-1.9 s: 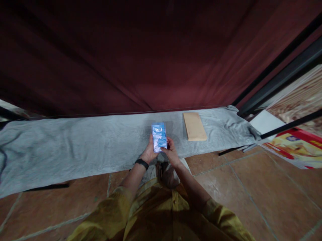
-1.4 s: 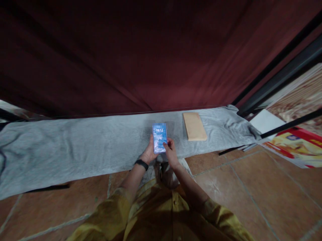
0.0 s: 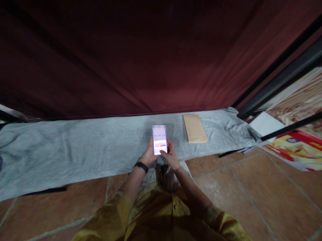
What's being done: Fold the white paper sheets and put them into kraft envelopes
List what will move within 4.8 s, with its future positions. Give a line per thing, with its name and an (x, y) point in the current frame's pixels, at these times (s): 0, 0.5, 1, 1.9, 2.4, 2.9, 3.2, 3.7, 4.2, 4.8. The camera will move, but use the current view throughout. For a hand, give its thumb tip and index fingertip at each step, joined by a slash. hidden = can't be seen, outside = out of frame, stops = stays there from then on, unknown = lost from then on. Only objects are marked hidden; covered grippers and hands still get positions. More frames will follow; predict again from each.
smartphone in a lavender case: (159, 140) (160, 139) (160, 140) (160, 140) (160, 140) (160, 140) (160, 140) (161, 141) (161, 141) (120, 176)
left hand: (152, 137)/(164, 137) (152, 137)/(164, 138) (153, 137)/(163, 137) (153, 137)/(164, 138) (153, 137)/(163, 136) (153, 137)/(164, 137) (154, 137)/(164, 137) (154, 137)/(164, 138) (154, 137)/(164, 137) (105, 176)/(129, 166)
right hand: (161, 152)/(166, 142) (165, 148)/(167, 142) (164, 146)/(166, 141) (165, 146)/(166, 142) (165, 146)/(166, 142) (163, 146)/(166, 142) (164, 145)/(166, 143) (165, 145)/(166, 142) (169, 139)/(169, 136) (132, 158)/(130, 154)

